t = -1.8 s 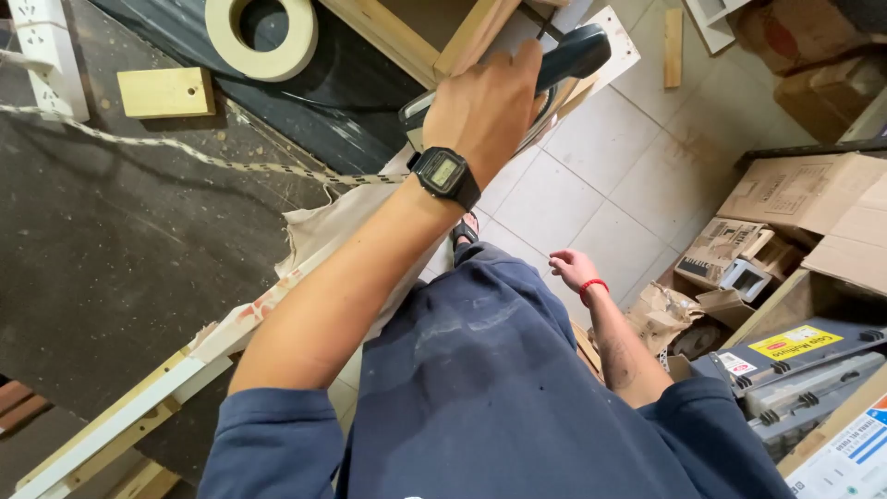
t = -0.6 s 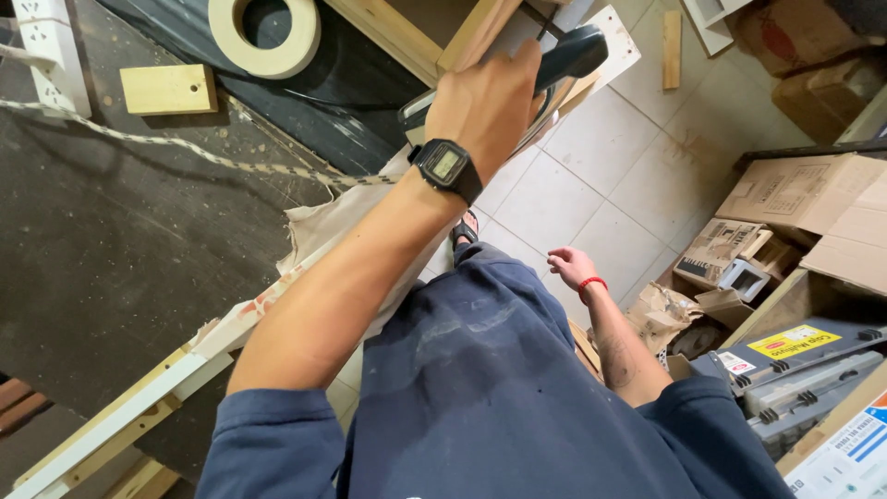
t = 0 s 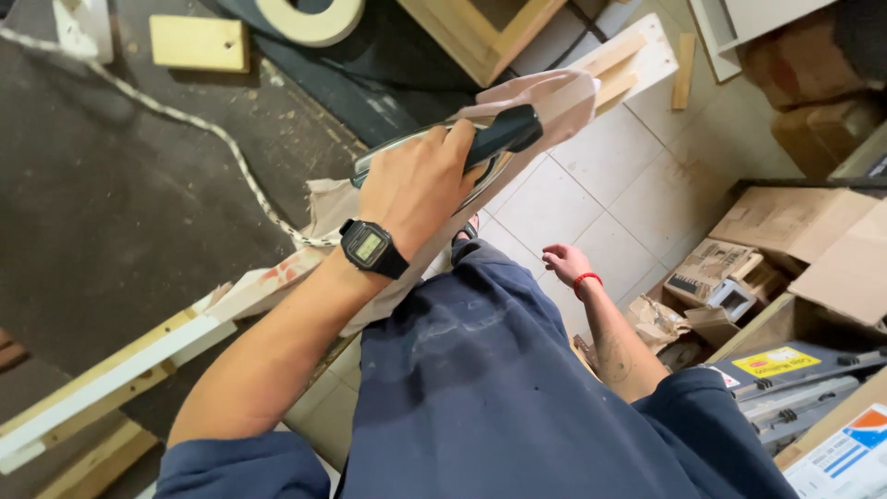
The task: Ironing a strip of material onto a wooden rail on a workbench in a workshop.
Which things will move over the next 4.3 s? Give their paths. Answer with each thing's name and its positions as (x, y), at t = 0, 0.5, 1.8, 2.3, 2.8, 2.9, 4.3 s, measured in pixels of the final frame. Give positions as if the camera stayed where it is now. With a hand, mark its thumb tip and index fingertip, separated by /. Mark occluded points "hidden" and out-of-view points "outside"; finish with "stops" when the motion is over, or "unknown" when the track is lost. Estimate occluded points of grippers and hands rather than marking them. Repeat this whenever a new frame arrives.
dark blue clothes iron: (464, 152) (331, 240) (196, 118) (204, 133) (192, 157) stops
pale cloth with red print: (464, 208) (464, 208) (464, 208) (464, 208) (464, 208) (464, 208) (407, 187)
left hand: (474, 177)/(458, 147) (368, 256)/(345, 228) (178, 118)/(185, 138) (183, 135)/(180, 138) (193, 173)/(194, 163) (194, 175)/(191, 163) (312, 344)/(307, 333)
right hand: (543, 257)/(541, 251) (511, 253)/(514, 247) (533, 294)/(532, 291) (530, 272)/(528, 269) (514, 250)/(513, 246) (520, 239)/(525, 229) (675, 121)/(627, 99)

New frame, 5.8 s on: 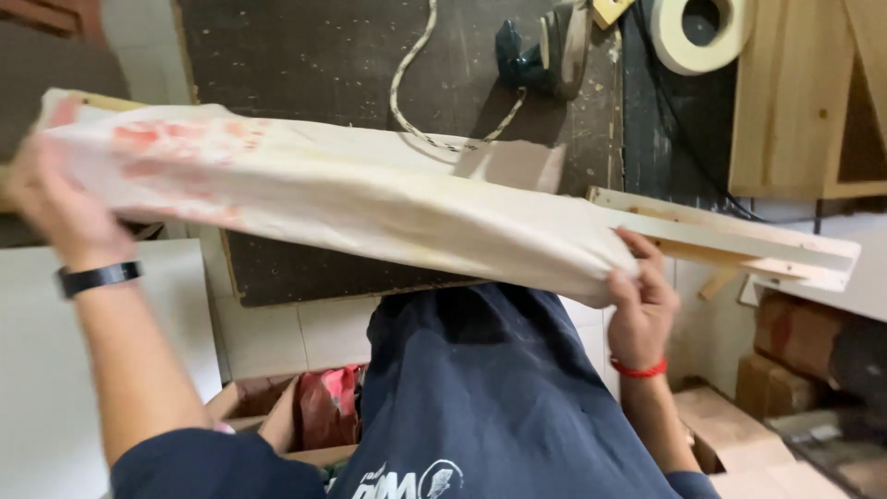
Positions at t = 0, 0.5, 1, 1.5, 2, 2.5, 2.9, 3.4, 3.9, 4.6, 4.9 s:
dark blue clothes iron: (543, 55) (543, 55) (543, 55) (543, 55) (541, 55) (553, 54) (499, 91) (407, 154) (433, 166) (481, 178) (483, 179)
pale cloth with red print: (333, 187) (306, 191) (319, 186) (352, 194) stops
right hand: (615, 275)/(614, 288) (513, 253)/(510, 261) (553, 251)/(548, 264) (570, 245)/(562, 230) (563, 256)/(584, 214) (582, 223)/(593, 199) (630, 241)/(636, 229) (639, 263)/(643, 247) (635, 275)/(636, 260) (571, 291)/(570, 280) (573, 290)/(569, 276)

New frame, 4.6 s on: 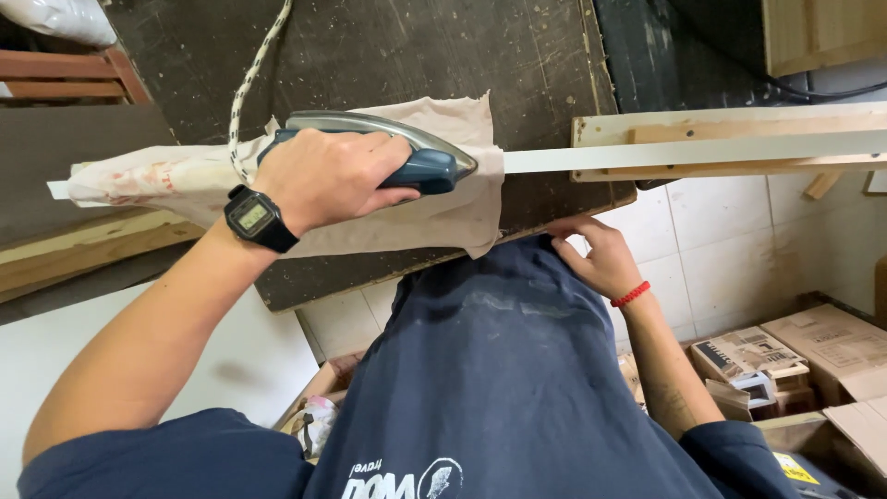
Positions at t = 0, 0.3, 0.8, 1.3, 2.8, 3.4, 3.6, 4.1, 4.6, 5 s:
dark blue clothes iron: (381, 155) (384, 154) (396, 154) (397, 156) (390, 150) (404, 143) (395, 148) (395, 148) (393, 151) (379, 151)
left hand: (410, 196)/(392, 162) (411, 196)/(394, 160) (424, 197)/(409, 161) (429, 202)/(415, 165) (416, 201)/(405, 162) (436, 195)/(422, 159) (428, 204)/(414, 170) (429, 203)/(414, 163) (428, 201)/(414, 164) (419, 202)/(406, 165)
right hand: (553, 240)/(550, 228) (554, 239)/(549, 224) (555, 234)/(548, 220) (552, 232)/(545, 218) (543, 228)/(536, 210) (540, 224)/(536, 207) (540, 222)/(535, 206) (541, 225)/(537, 209) (550, 171)/(553, 154) (550, 169)/(549, 145)

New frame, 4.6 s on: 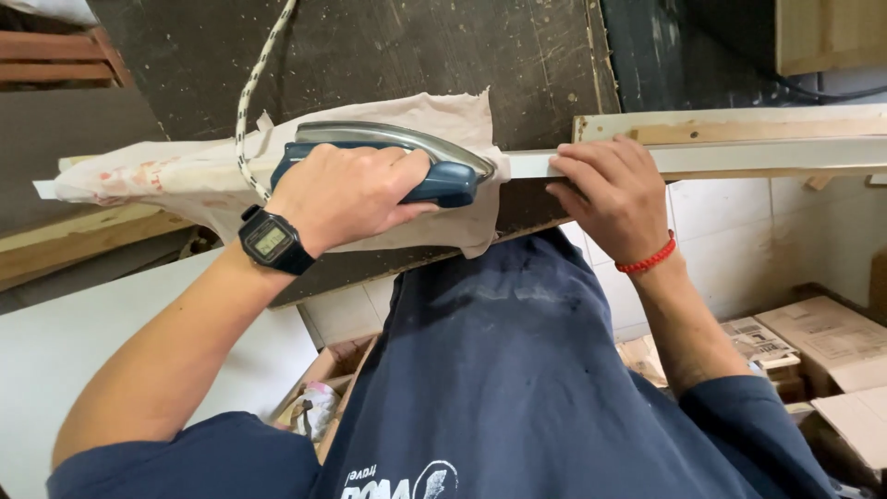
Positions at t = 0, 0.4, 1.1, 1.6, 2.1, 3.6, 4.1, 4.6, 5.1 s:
dark blue clothes iron: (388, 164) (376, 163) (335, 171) (288, 173) (289, 173) (271, 176) (301, 171) (365, 163) (381, 161)
left hand: (425, 210)/(410, 171) (415, 210)/(403, 172) (379, 213)/(366, 174) (330, 213)/(312, 180) (340, 210)/(302, 181) (322, 210)/(286, 183) (355, 212)/(320, 181) (416, 206)/(384, 173) (431, 203)/(399, 167)
right hand: (551, 177)/(553, 161) (550, 174)/(549, 151) (556, 176)/(550, 152) (500, 179)/(495, 152) (486, 172)/(495, 162) (468, 182)/(466, 160) (475, 186)/(479, 147) (592, 173)/(598, 152) (598, 174)/(604, 154)

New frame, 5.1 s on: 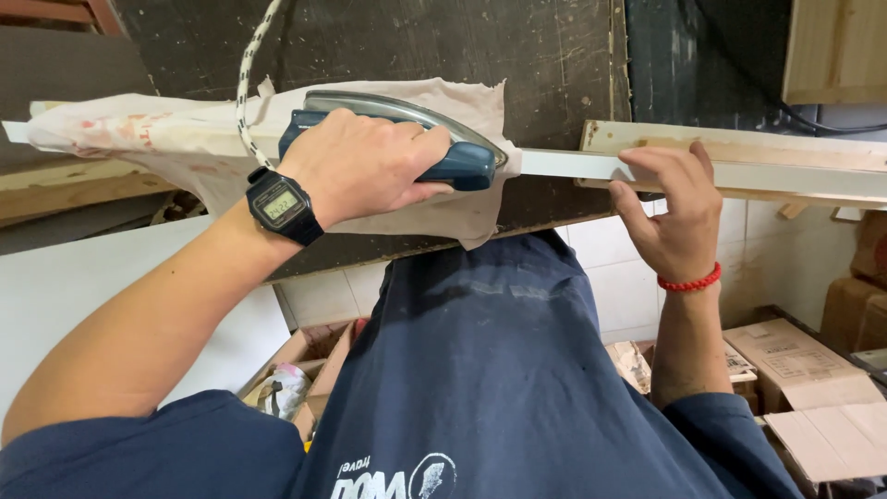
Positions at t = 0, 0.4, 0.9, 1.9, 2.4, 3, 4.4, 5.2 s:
dark blue clothes iron: (398, 140) (394, 140) (361, 140) (406, 150) (426, 149) (367, 140) (148, 149) (158, 150)
left hand: (444, 189)/(416, 148) (437, 188)/(424, 148) (409, 187)/(381, 146) (467, 178)/(431, 147) (495, 169)/(449, 136) (425, 158)/(380, 124) (159, 117)/(120, 107) (162, 124)/(112, 118)

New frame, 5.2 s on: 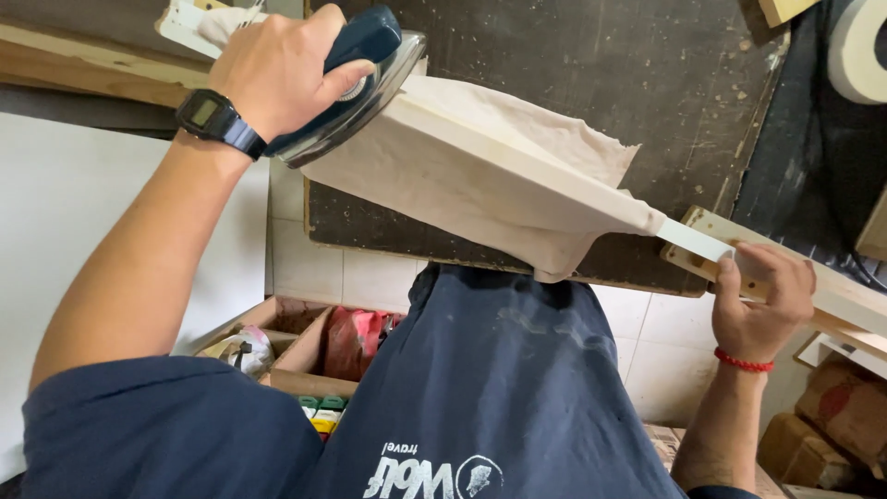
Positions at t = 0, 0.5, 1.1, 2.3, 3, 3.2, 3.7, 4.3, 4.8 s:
dark blue clothes iron: (346, 86) (424, 113) (195, 80) outside (396, 74) (442, 100) (593, 159) (608, 180) (562, 179)
pale cloth with red print: (437, 146) (437, 146) (433, 151) (363, 126) (451, 139) stops
left hand: (367, 64)/(321, 40) (450, 97)/(409, 71) (118, 35)/(127, 24) outside (433, 87)/(391, 53) (475, 105)/(436, 75) (635, 173)/(598, 147) (628, 169)/(626, 123) (443, 118)/(481, 99)
right hand: (732, 255)/(742, 248) (733, 252)/(741, 247) (535, 208)/(545, 169) (404, 126)/(421, 75) (605, 253)/(623, 233) (614, 259)/(630, 240) (621, 311)/(626, 287) (606, 210)/(669, 151) (567, 163)/(590, 157)

